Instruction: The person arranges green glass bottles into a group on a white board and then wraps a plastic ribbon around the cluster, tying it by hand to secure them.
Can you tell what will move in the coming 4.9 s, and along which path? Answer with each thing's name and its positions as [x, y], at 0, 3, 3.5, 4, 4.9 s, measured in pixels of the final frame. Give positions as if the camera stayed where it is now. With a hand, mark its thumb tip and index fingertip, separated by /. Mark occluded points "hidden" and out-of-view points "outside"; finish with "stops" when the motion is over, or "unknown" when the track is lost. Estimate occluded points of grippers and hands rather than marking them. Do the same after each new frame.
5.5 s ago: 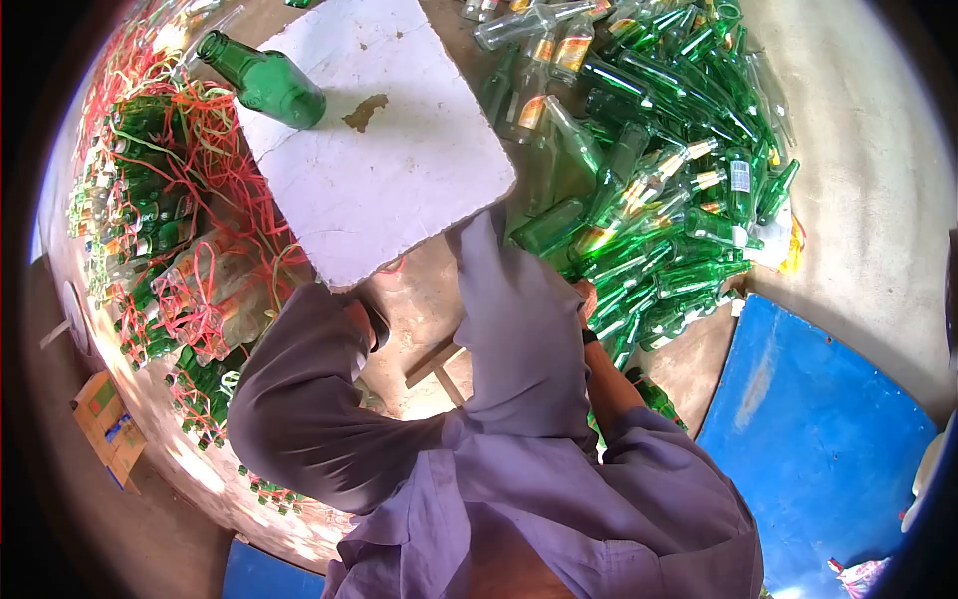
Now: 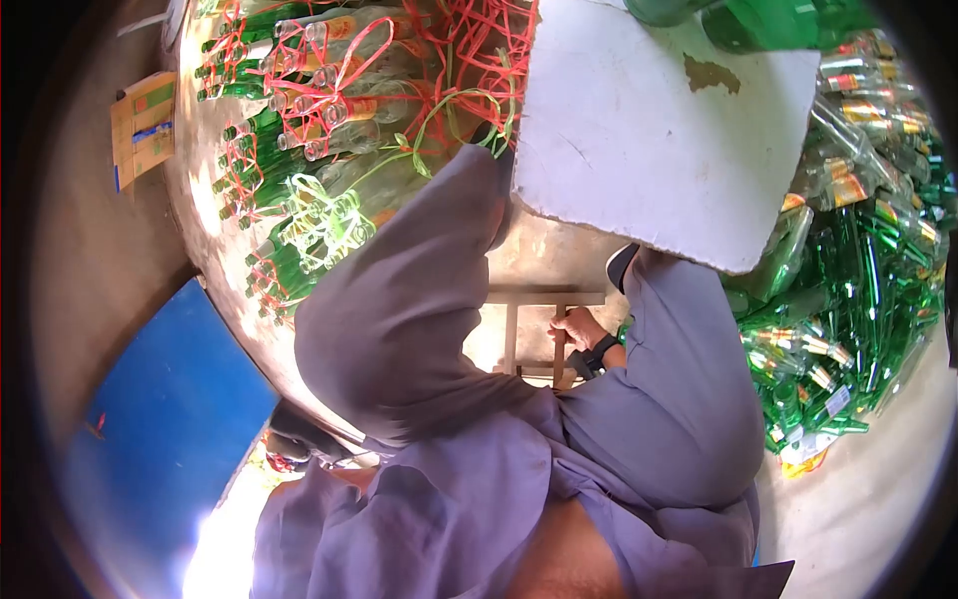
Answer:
small wooden stool: [536, 326] [570, 336] stops
right hand: [548, 320]/[550, 322] [633, 349]/[633, 347] [695, 374]/[684, 372] [727, 352]/[710, 355] [740, 399]/[732, 388]

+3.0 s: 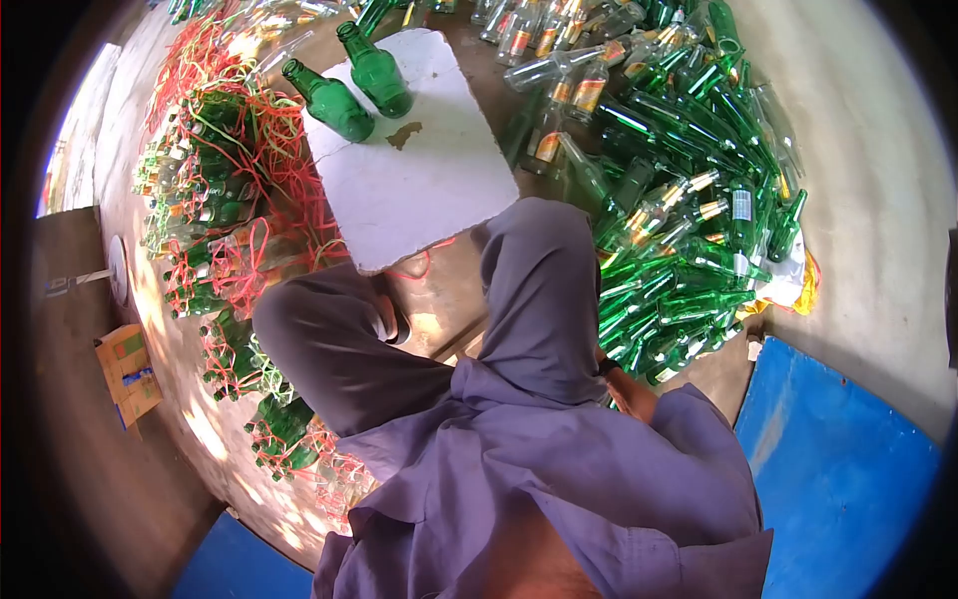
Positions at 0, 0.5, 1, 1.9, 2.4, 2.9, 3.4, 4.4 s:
green glass bottle: hidden hidden hidden [638, 265] [668, 138] [315, 261] [380, 130] [411, 54]
right hand: [558, 339]/[561, 340] [594, 303]/[591, 312] [603, 268]/[607, 288] [613, 274]/[615, 279] [587, 249]/[631, 174] [352, 319]/[350, 254] [379, 174]/[382, 136] [409, 81]/[407, 58]

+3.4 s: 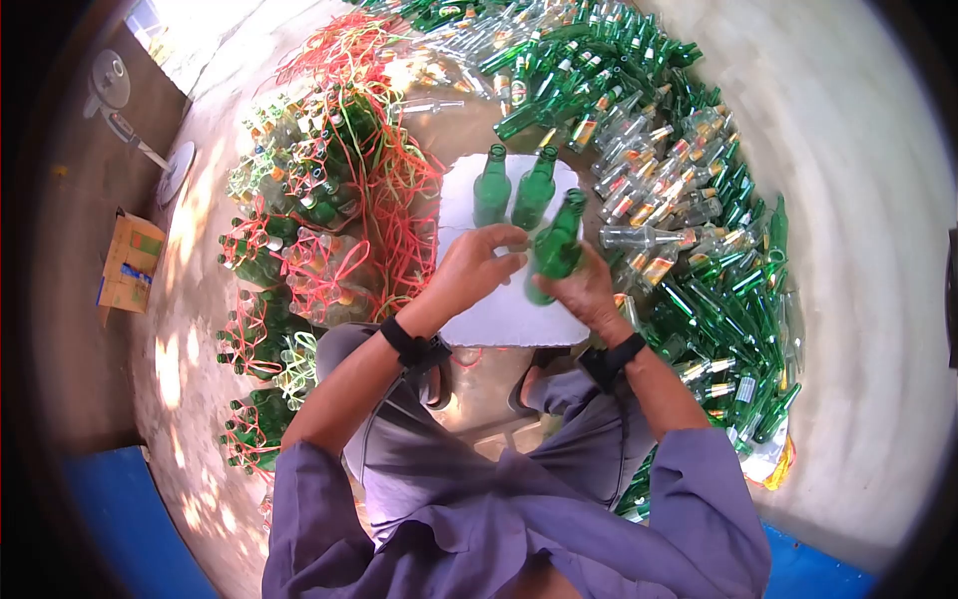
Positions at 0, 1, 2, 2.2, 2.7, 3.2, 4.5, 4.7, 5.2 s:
green glass bottle: [555, 250] [571, 193] [563, 192] [557, 192] stops
left hand: [519, 260]/[522, 241] [503, 201]/[482, 177] [498, 205]/[492, 182] [493, 204]/[488, 180] [492, 208]/[489, 182] [472, 208]/[476, 177] [436, 290]/[430, 277] [424, 300]/[423, 288] [412, 292]/[416, 285]
right hand: [538, 280]/[548, 252] [559, 212]/[563, 192] [555, 214]/[560, 190] [551, 214]/[556, 187] [546, 215]/[551, 190] [576, 216]/[582, 190] [612, 457]/[610, 476] [607, 453]/[604, 470] [610, 452]/[618, 465]

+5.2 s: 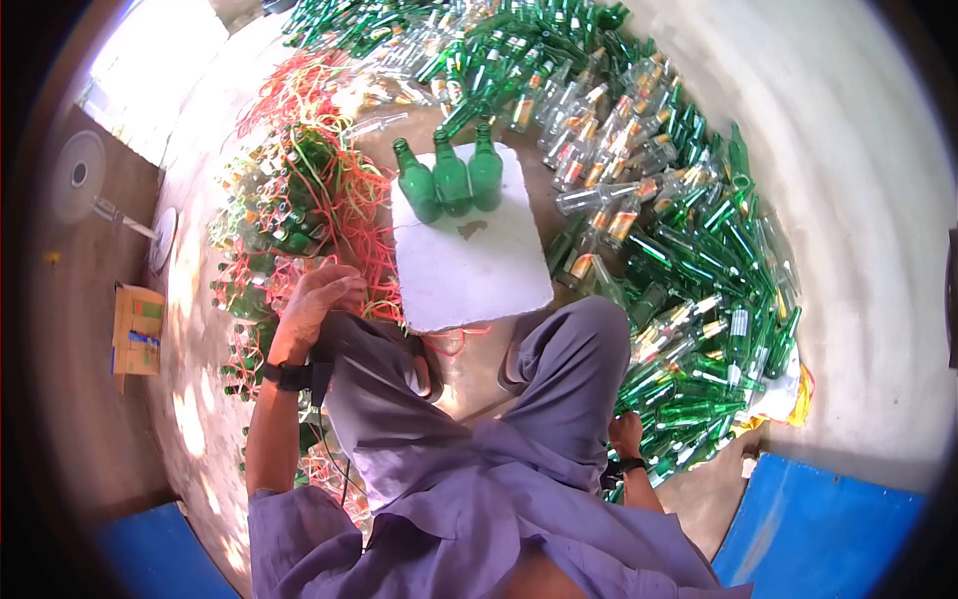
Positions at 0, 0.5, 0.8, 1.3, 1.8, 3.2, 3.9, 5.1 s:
green glass bottle: hidden [675, 336] [595, 273] [454, 274] [420, 219] stops
green glass bottle: hidden hidden hidden hidden hidden hidden [587, 359] [641, 310]
left hand: [349, 277]/[357, 272] [453, 297]/[463, 281] [536, 319]/[539, 264] [462, 290]/[444, 265] [435, 224]/[411, 208] [423, 220]/[411, 210] [348, 304]/[348, 295] [351, 304]/[352, 301]
right hand: [605, 412]/[618, 425] [680, 334]/[698, 332] [604, 291]/[629, 263] [451, 303]/[462, 266] [585, 344]/[593, 327] [592, 453]/[591, 461] [599, 368]/[594, 371] [650, 325]/[647, 330]

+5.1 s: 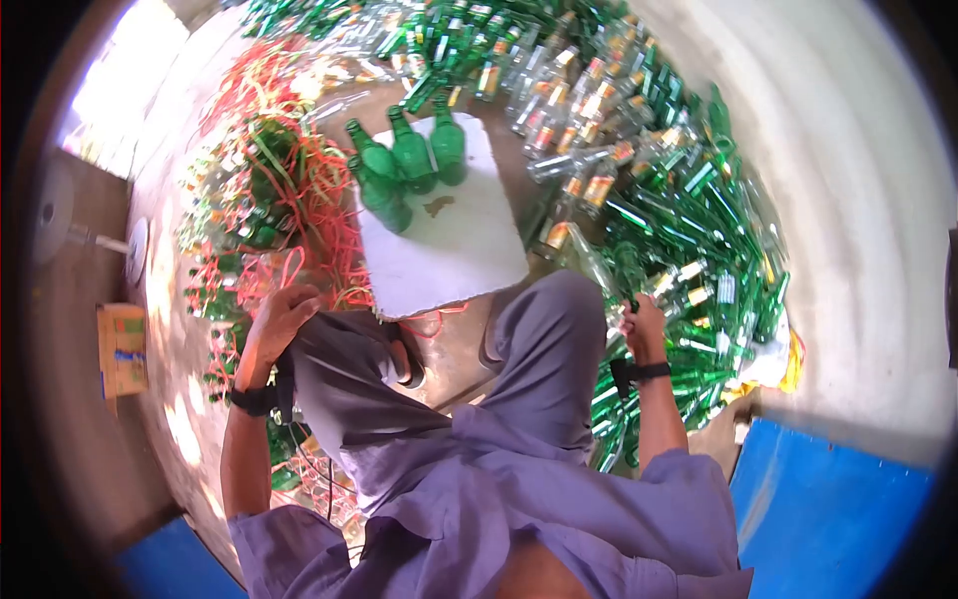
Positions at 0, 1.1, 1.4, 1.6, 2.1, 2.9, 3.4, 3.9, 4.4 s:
green glass bottle: [623, 279] [425, 191] [419, 187] stops
green glass bottle: hidden hidden hidden hidden hidden [585, 316] [594, 301] [606, 283] [510, 167]
left hand: [313, 301]/[315, 297] [298, 314]/[301, 310] [300, 310]/[302, 303] [300, 308]/[302, 302] [302, 303]/[307, 299] [317, 290]/[319, 290] [313, 295]/[316, 295] [307, 298]/[309, 296] [297, 301]/[301, 299]
right hand: [633, 295]/[630, 300] [415, 166]/[442, 168] [394, 157]/[420, 158] [390, 152]/[420, 154] [525, 161]/[545, 173] [575, 321]/[580, 341] [572, 313]/[577, 330] [583, 293]/[605, 292] [496, 185]/[507, 160]

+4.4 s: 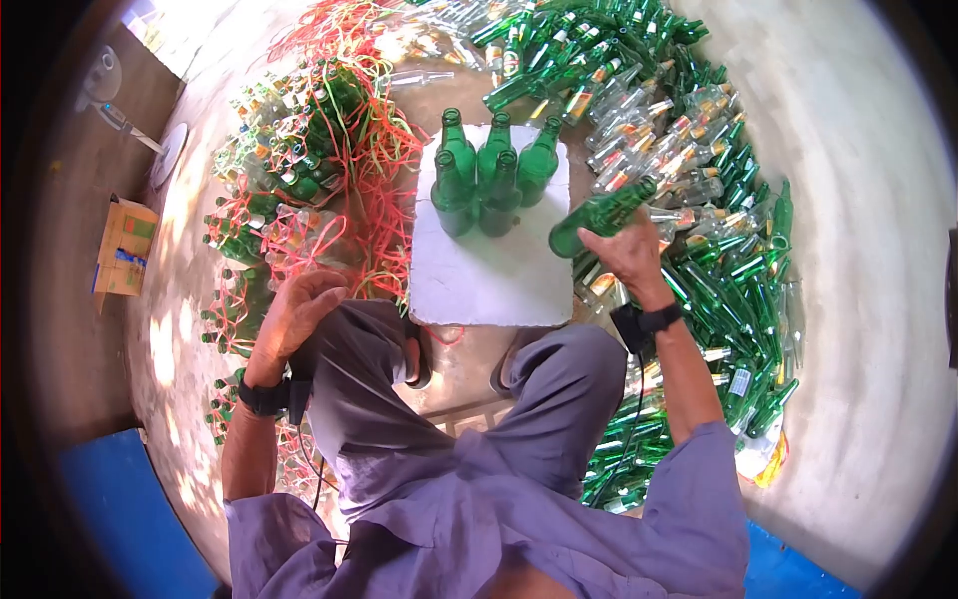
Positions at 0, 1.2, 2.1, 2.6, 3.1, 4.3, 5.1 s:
green glass bottle: [599, 217] [543, 200] stops
green glass bottle: hidden hidden hidden hidden hidden [680, 380] [462, 330]
left hand: [342, 291]/[343, 286] [354, 288]/[356, 285] [363, 280]/[360, 275] [362, 279]/[361, 274] [358, 281]/[358, 276] [395, 313]/[402, 299] [465, 332]/[464, 308]
right hand: [585, 234]/[601, 211] [595, 324]/[599, 329] [557, 419]/[555, 430] [577, 416]/[575, 438] [558, 421]/[563, 432] [653, 385]/[673, 387] [468, 371]/[505, 328]

